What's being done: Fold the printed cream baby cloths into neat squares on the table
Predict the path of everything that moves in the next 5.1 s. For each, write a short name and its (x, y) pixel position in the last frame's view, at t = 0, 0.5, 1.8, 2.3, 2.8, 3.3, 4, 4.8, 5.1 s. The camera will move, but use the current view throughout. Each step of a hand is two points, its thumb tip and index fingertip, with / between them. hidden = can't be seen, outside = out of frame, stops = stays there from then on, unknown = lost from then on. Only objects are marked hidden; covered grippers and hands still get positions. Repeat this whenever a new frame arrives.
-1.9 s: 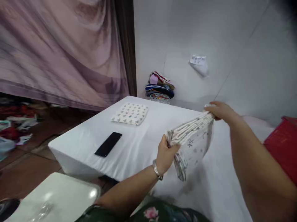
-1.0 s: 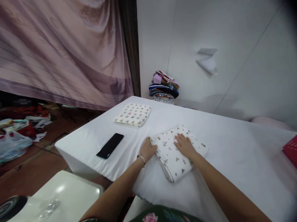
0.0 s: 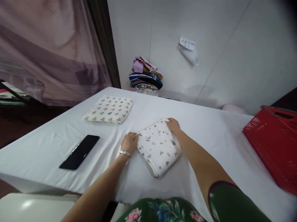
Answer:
left hand: (137, 135)/(138, 136) (137, 135)/(139, 135) (142, 151)/(148, 149) (141, 149)/(144, 148) (140, 151)/(144, 150) (140, 151)/(144, 150) (137, 140)/(135, 138) (139, 138)/(136, 137) (137, 136)/(136, 138)
right hand: (167, 121)/(167, 119) (166, 122)/(167, 118) (152, 160)/(151, 162) (152, 160)/(152, 160) (150, 162)/(150, 163) (154, 169)/(154, 171) (151, 171)/(150, 169) (151, 173)/(149, 169) (150, 173)/(149, 168)

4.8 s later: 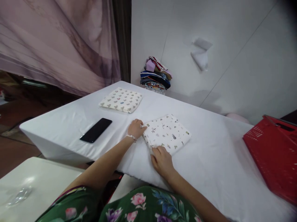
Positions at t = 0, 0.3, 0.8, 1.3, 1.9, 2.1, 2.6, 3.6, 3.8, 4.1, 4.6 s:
left hand: (146, 127)/(143, 126) (144, 124)/(143, 126) (144, 125)/(143, 125) (146, 123)/(144, 125) (153, 120)/(150, 123) (153, 121)/(149, 123) (158, 118)/(155, 121) (166, 115)/(163, 117) (165, 115)/(162, 117) (167, 114)/(164, 115) (175, 120)/(173, 115)
right hand: (153, 156)/(152, 152) (153, 156)/(152, 152) (160, 151)/(157, 149) (161, 151)/(158, 150) (168, 145)/(165, 142) stops

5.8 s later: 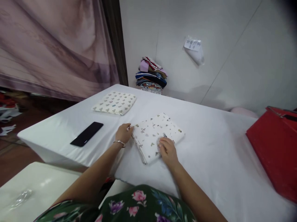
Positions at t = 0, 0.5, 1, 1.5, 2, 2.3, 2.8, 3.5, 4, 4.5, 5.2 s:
cream baby cloth with small mixed prints: (156, 136) (157, 136) (157, 135) (156, 135) (156, 135) (157, 135) (157, 136) (158, 135) (156, 136) (155, 135) (166, 132)
left hand: (133, 127)/(131, 125) (133, 128)/(131, 128) (129, 127)/(128, 130) (135, 134)/(132, 140) (135, 134)/(132, 138) (134, 135)/(131, 139) (132, 131)/(130, 135) (141, 133)/(140, 126) (140, 128)/(139, 124) (140, 123)/(138, 126) (148, 131)/(145, 136)
right hand: (161, 145)/(158, 143) (154, 153)/(152, 147) (153, 154)/(151, 147) (150, 159)/(148, 150) (150, 159)/(148, 151) (150, 158)/(148, 151) (150, 158)/(148, 151) (145, 165)/(142, 152) (152, 157)/(151, 147) (176, 140)/(175, 140) (183, 124)/(183, 124)

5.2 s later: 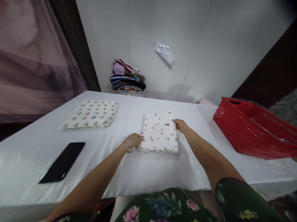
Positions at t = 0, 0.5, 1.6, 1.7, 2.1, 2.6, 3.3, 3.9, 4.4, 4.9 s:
left hand: (142, 137)/(139, 143) (146, 137)/(143, 142) (149, 147)/(150, 146) stops
right hand: (171, 122)/(172, 122) (177, 136)/(176, 133) (177, 147)/(173, 146) (177, 147)/(173, 146) (180, 146)/(176, 147) (178, 147)/(176, 148) (179, 149)/(176, 149) (179, 152)/(175, 148) (178, 152)/(174, 149) (168, 158)/(165, 147)

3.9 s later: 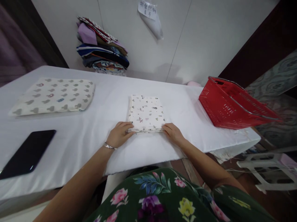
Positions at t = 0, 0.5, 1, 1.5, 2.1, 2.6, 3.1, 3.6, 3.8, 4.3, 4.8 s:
left hand: (134, 132)/(134, 127) (131, 131)/(133, 127) (127, 134)/(132, 127) (128, 128)/(130, 130) (133, 120)/(129, 120) stops
right hand: (164, 130)/(161, 127) (164, 131)/(160, 128) (155, 137)/(151, 128) (143, 140)/(139, 129) (141, 119)/(138, 120) (129, 107)/(135, 105) (131, 106)/(133, 106) (131, 100)/(132, 100) (134, 100)/(133, 100) (131, 100)/(132, 97) (130, 103)/(130, 99)

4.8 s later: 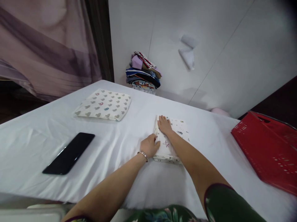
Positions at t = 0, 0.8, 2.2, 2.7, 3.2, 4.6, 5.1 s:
cream baby cloth with small mixed prints: (171, 138) (172, 137) (171, 138) (170, 139) (170, 138) (178, 140) (184, 145)
left hand: (158, 142)/(156, 141) (158, 141)/(155, 141) (168, 135)/(164, 127) (165, 135)/(161, 127) (165, 135)/(162, 127) (168, 133)/(165, 134) (174, 141)/(172, 141)
right hand: (159, 121)/(159, 117) (160, 133)/(160, 126) (173, 136)/(174, 131) (175, 124)/(177, 119) (179, 132)/(181, 127) (190, 139)/(189, 138) (197, 141)/(193, 135)

